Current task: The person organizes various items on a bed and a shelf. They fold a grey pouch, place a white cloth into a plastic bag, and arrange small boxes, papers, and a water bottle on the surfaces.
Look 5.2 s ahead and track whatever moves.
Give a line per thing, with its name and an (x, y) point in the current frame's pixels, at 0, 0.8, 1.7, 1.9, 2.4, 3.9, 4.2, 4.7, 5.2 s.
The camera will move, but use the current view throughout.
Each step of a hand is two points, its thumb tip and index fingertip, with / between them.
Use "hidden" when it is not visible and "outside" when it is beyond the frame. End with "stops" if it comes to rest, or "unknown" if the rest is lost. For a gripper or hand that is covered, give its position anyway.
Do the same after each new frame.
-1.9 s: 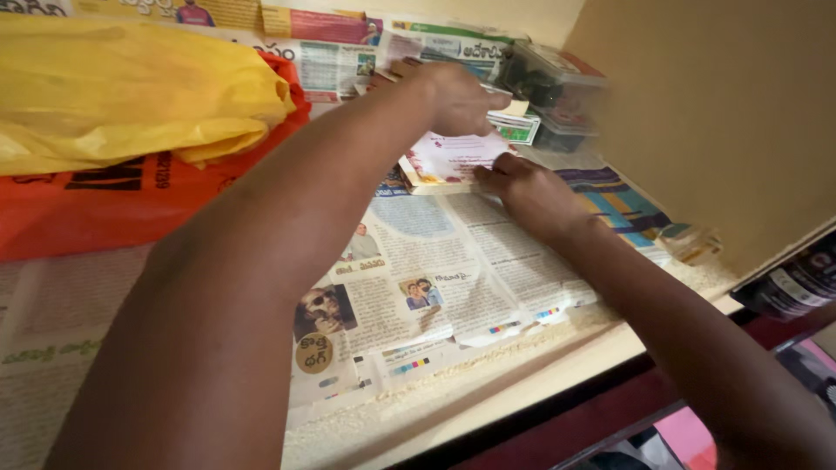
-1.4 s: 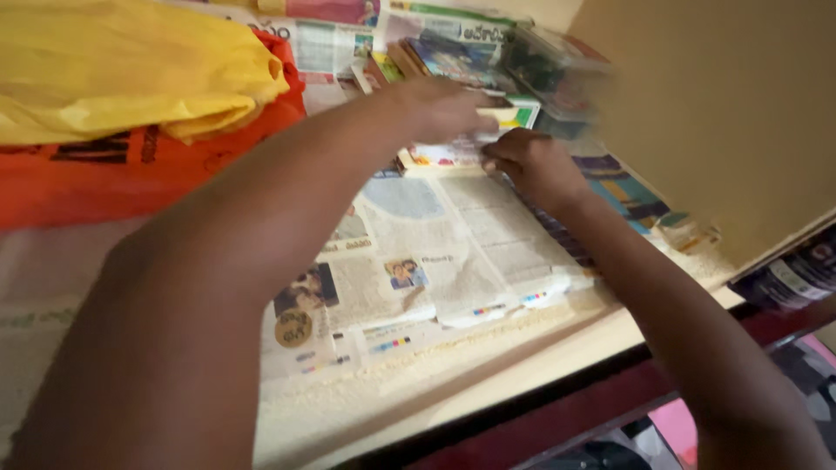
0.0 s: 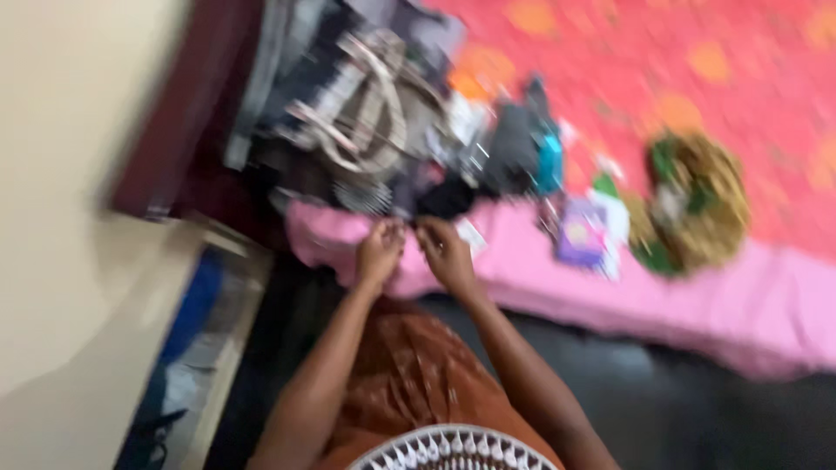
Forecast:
grey fabric pouch: (509, 146) (577, 137) (612, 151) (616, 166) (650, 185) (509, 268) (466, 341) (445, 250) (470, 291)
left hand: (403, 231)/(402, 224) (508, 227)/(493, 200) (583, 227)/(596, 218) (531, 216)/(522, 204) (564, 189)/(563, 190) (439, 276)/(411, 207) (431, 260)/(427, 243) (351, 269)/(348, 248) (389, 341)/(385, 316)
right hand: (419, 233)/(421, 221) (557, 273)/(552, 273) (585, 201)/(587, 189) (602, 211)/(601, 188) (648, 210)/(635, 195) (567, 199)/(536, 184) (516, 233)/(580, 173) (679, 70)/(662, 76) (648, 21)/(663, 5)

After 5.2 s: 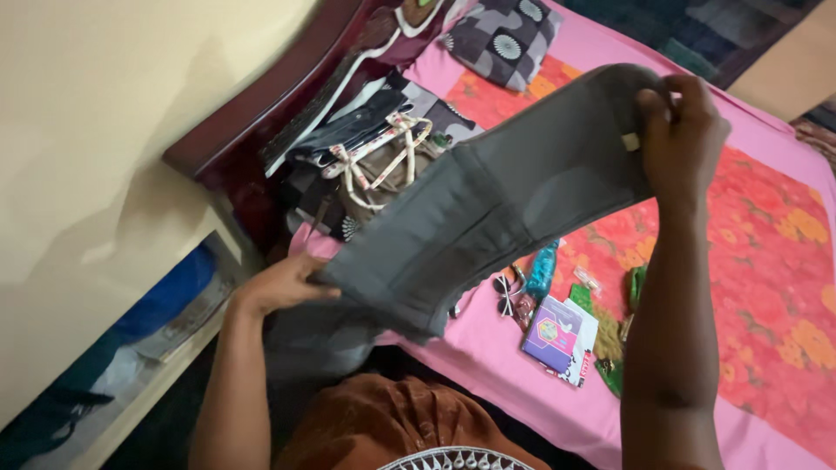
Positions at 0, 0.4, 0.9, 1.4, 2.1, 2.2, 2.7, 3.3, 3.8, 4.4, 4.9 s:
grey fabric pouch: (451, 228) (458, 254) (428, 168) (473, 137) (407, 171) (408, 179) (413, 189) (437, 164) (427, 198) (412, 198) (457, 199)
left hand: (342, 297)/(346, 279) (417, 218)/(416, 189) (413, 212)/(397, 160) (416, 252)/(403, 208) (350, 187)/(352, 171) (357, 194)/(353, 173) (328, 179)/(367, 177) (334, 205)/(359, 160) (358, 205)/(354, 188) (386, 218)/(363, 212) (397, 259)/(399, 231)
right hand: (656, 96)/(669, 90) (511, 136)/(513, 115) (462, 134)/(472, 105) outside (429, 269)/(417, 248) (440, 243)/(438, 220) (476, 199)/(468, 186) (480, 203)/(451, 193) (454, 249)/(428, 245) (468, 214)/(492, 168) (527, 142)/(527, 102)

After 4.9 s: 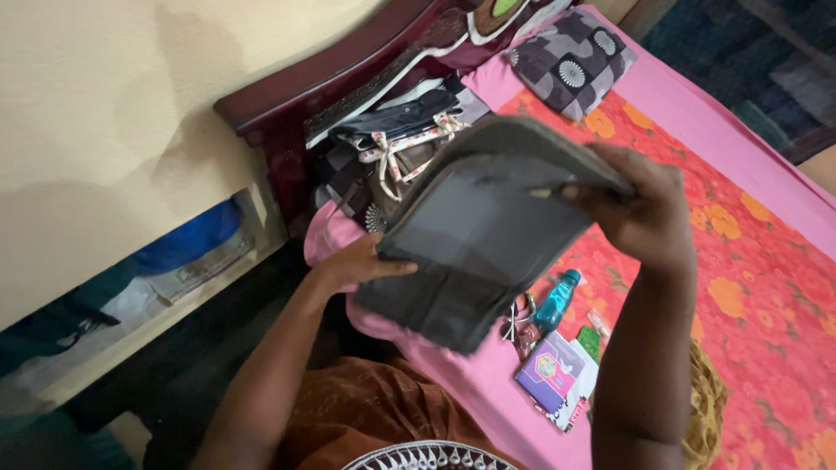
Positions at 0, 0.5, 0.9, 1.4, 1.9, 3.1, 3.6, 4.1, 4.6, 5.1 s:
grey fabric pouch: (483, 228) (438, 229) (446, 249) (436, 267) (397, 322) (155, 191) (222, 107) (263, 69) (266, 50) (254, 80)
left hand: (411, 274)/(416, 247) (358, 197)/(382, 195) (374, 200)/(399, 203) (394, 264)/(400, 253) (395, 298)/(407, 275) (134, 229)/(80, 126) (150, 96)/(136, 20) (197, 74)/outside (229, 101)/(229, 28) (250, 85)/(230, 11)
right hand: (565, 190)/(573, 153) (479, 293)/(481, 282) (494, 270)/(523, 214) (489, 271)/(517, 235) (419, 326)/(423, 254) (192, 259)/(239, 167) (265, 176)/(273, 120) (284, 107)/(257, 42) (303, 52)/(310, 21) (262, 177)/(279, 94)

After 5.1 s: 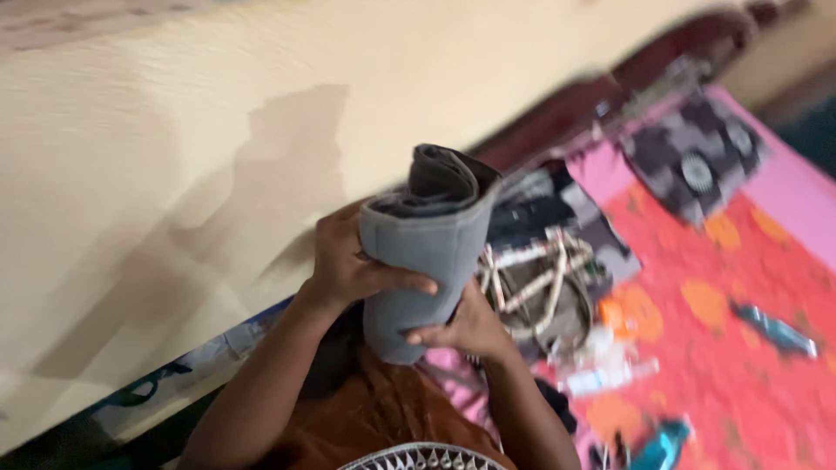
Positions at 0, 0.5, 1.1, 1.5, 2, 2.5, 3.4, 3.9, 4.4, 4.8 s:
grey fabric pouch: (421, 258) (377, 351) (492, 466) outside outside outside outside outside outside outside
white plastic bag: (601, 350) (601, 350) (601, 350) (601, 350) (601, 350) (535, 348) (535, 394) (538, 409) (539, 432) (554, 404)
left hand: (429, 285)/(415, 212) (394, 295)/(414, 280) (500, 462)/(502, 429) outside (584, 456)/(565, 453) (558, 345)/(562, 339) (593, 376)/(594, 385) (602, 450)/(603, 431) (532, 409)/(562, 429) (576, 389)/(557, 371)
right hand: (412, 342)/(431, 252) (369, 388)/(392, 333) outside outside outside outside outside outside outside outside

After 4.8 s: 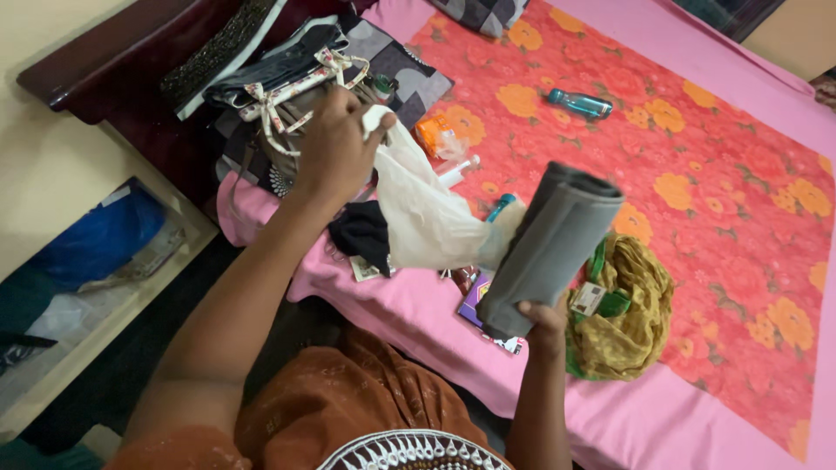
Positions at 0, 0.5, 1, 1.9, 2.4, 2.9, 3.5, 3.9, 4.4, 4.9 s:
grey fabric pouch: (549, 251) (569, 228) (505, 293) hidden hidden hidden hidden hidden (432, 253) hidden
white plastic bag: (428, 209) (401, 182) (448, 199) (536, 254) (523, 249) (529, 235) (522, 233) (433, 251) (425, 252) (382, 312)
left hand: (397, 123)/(378, 117) (479, 124)/(465, 117) (489, 275)/(521, 258) (474, 367)/(493, 342) (458, 191)/(451, 191) (466, 263)/(438, 208) (471, 275)/(467, 253) (488, 170)/(483, 172) (405, 194)/(413, 189) (445, 265)/(443, 244)
right hand: (523, 309)/(524, 264) (508, 290)/(562, 240) (520, 249)/(501, 244) (521, 230)/(498, 212) (535, 248)/(511, 228) (528, 229)/(507, 206) (527, 196)/(512, 176) (438, 288)/(451, 269) (487, 301)/(492, 284) (404, 326)/(400, 305)

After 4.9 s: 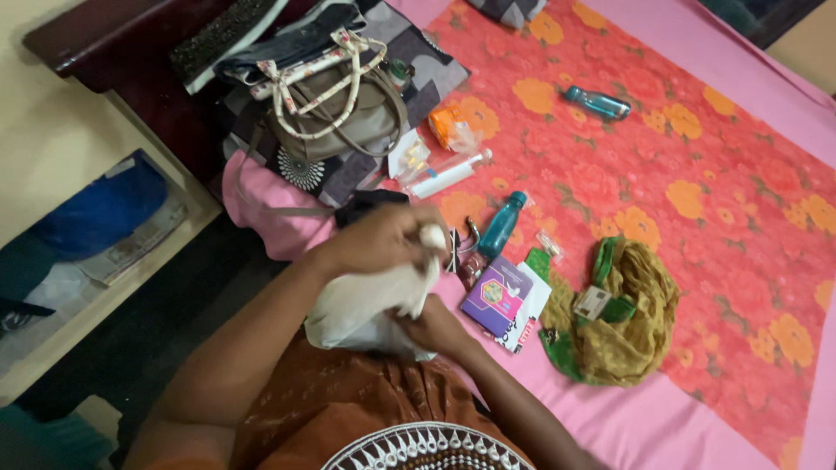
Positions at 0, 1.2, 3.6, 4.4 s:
white plastic bag: (372, 303) (443, 306) hidden outside
left hand: (440, 259)/(440, 238) (426, 254)/(422, 240) unknown
right hand: (394, 317)/(391, 295) (452, 310)/(434, 256) unknown

